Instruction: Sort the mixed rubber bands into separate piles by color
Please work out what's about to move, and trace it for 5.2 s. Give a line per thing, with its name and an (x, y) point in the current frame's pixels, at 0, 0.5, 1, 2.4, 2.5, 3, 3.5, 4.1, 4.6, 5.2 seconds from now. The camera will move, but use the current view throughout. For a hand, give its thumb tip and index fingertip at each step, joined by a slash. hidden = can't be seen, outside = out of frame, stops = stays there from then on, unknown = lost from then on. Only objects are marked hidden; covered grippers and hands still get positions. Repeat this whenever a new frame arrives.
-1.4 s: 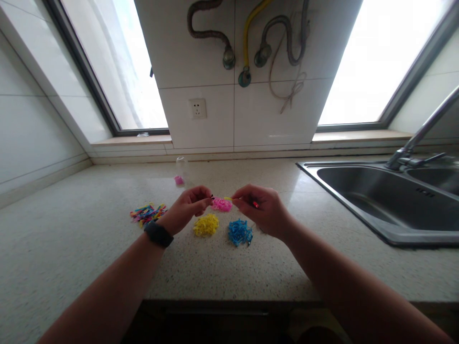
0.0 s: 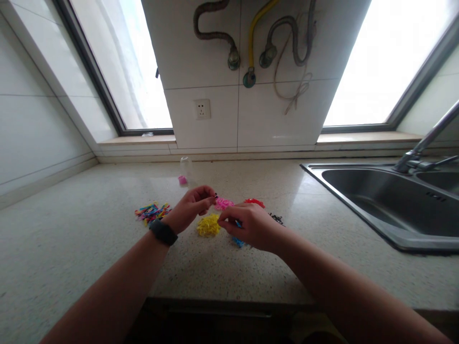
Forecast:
yellow rubber band: (217, 221) (212, 232) hidden hidden hidden hidden hidden hidden hidden hidden
black rubber band: (216, 196) (216, 196) (215, 196) (220, 203) (221, 203) (221, 203) (222, 203) (221, 200) (223, 200) (225, 205)
black rubber band: hidden hidden hidden (224, 202) (224, 202) (225, 201) (226, 201) (240, 187) (247, 182) (252, 178)
pink rubber band: hidden hidden hidden hidden hidden hidden hidden (241, 191) (248, 185) (253, 181)
left hand: (217, 200)/(214, 199) (216, 199)/(213, 198) (216, 199)/(213, 198) (223, 208)/(219, 205) (223, 208)/(220, 205) (224, 208)/(223, 205) (224, 207)/(219, 206) (220, 206)/(220, 203) (220, 206)/(222, 204) (223, 207)/(225, 206)
right hand: (222, 224)/(220, 225) (217, 232)/(218, 233) (218, 227)/(218, 225) (225, 205)/(225, 205) (225, 205)/(225, 205) (225, 205)/(226, 205) (227, 204)/(227, 204) (244, 189)/(245, 190) (251, 183)/(251, 185) (256, 179)/(256, 181)

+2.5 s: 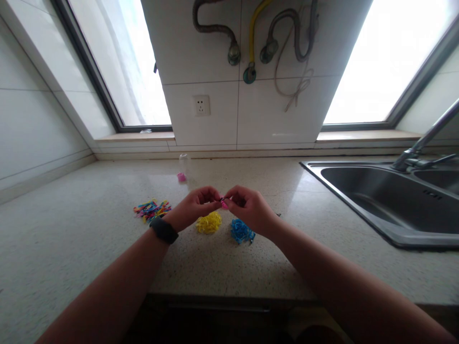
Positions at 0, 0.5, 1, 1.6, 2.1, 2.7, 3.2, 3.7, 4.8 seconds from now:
black rubber band: (220, 200) (221, 200) (222, 200) (221, 197) (223, 197) (225, 202) (268, 216) hidden hidden
black rubber band: (224, 199) (224, 198) (225, 198) (240, 184) (247, 179) (252, 175) (264, 170) (266, 171) (249, 183)
pink rubber band: hidden hidden hidden (241, 188) (248, 182) (253, 178) (264, 172) (268, 173) (249, 186)
left hand: (223, 205)/(220, 202) (224, 204)/(222, 202) (223, 204)/(219, 203) (220, 202)/(220, 200) (220, 203)/(222, 201) (222, 204)/(224, 203) (265, 217)/(266, 217) (272, 215)/(273, 219) (248, 198)/(243, 196)
right hand: (224, 202)/(225, 202) (225, 202)/(226, 202) (227, 201)/(227, 201) (244, 186)/(244, 187) (251, 180)/(251, 182) (256, 176)/(256, 178) (267, 170)/(265, 173) (270, 171)/(267, 174) (253, 182)/(253, 184)

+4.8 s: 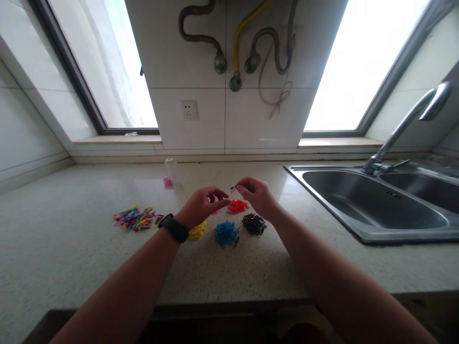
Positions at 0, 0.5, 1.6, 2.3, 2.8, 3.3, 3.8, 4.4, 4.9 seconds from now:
pink rubber band: (233, 190) (230, 194) (225, 187) (225, 182) (222, 182) (218, 179) (216, 178) (215, 178) (214, 181)
left hand: (231, 202)/(228, 200) (229, 196)/(227, 198) (223, 188)/(225, 189) (222, 187)/(227, 192) (221, 186)/(226, 191) (217, 184)/(222, 187) (214, 183)/(219, 186) (214, 182)/(218, 184) (213, 182)/(216, 182)

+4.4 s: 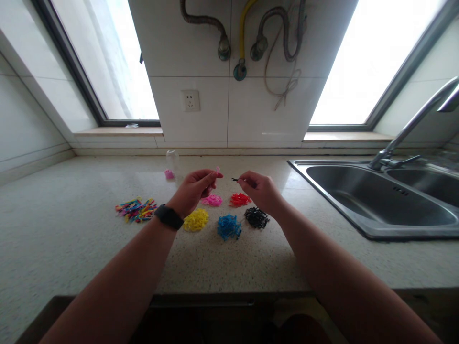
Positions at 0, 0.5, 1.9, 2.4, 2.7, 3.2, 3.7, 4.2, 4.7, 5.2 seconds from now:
black rubber band: (235, 179) (235, 179) (236, 177) (237, 176) (240, 170) (243, 168) (241, 171) (254, 199) (258, 207) (260, 209)
pink rubber band: (218, 170) (217, 174) (212, 193) hidden hidden hidden hidden hidden hidden hidden
left hand: (217, 174)/(221, 177) (216, 174)/(218, 175) (212, 192)/(213, 194) stops
right hand: (239, 182)/(239, 185) (240, 182)/(239, 185) (240, 180)/(240, 184) (241, 179)/(241, 183) (245, 173)/(242, 178) (249, 170)/(244, 176) (247, 174)/(242, 178) (258, 199)/(259, 203) (263, 206)/(262, 208) (266, 207)/(261, 208)

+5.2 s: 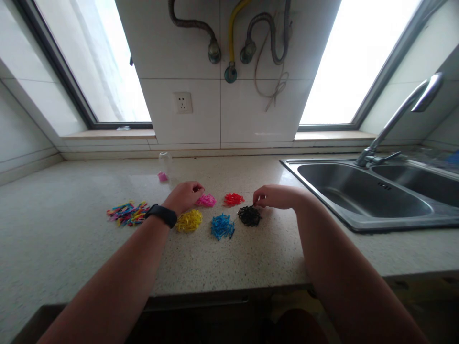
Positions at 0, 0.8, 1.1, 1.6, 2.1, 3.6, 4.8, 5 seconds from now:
black rubber band: hidden hidden hidden hidden hidden (156, 212) (220, 216) (232, 220)
left hand: (203, 190)/(204, 193) (204, 190)/(204, 193) (209, 193)/(211, 195) (216, 200)/(217, 202) (217, 201)/(218, 202) (156, 210)/(152, 212) (217, 217)/(217, 211) (229, 223)/(228, 218)
right hand: (259, 206)/(254, 207) (252, 199)/(255, 204) (247, 193)/(247, 197) (243, 190)/(243, 195) (244, 190)/(244, 194) (244, 191)/(245, 195) stops

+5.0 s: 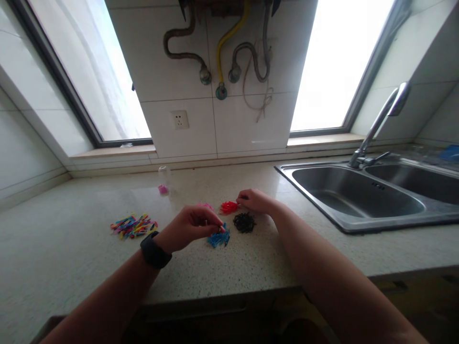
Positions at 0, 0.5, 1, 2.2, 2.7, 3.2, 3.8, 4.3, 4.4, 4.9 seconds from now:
black rubber band: (224, 227) (239, 213) (239, 213) (248, 223) hidden hidden hidden hidden hidden hidden
left hand: (220, 230)/(221, 226) (238, 214)/(235, 211) (236, 218)/(238, 213) (243, 228)/(251, 224) (254, 250)/(260, 233) (222, 222)/(228, 218) (121, 220)/(127, 221) (116, 214)/(124, 216) stops
right hand: (238, 202)/(239, 204) (239, 202)/(239, 204) (239, 201)/(239, 204) (240, 198)/(239, 201) (243, 194)/(242, 199) (250, 190)/(249, 195) (254, 187)/(252, 192) (238, 170)/(237, 173) (209, 183)/(209, 185) (158, 225)/(166, 224)

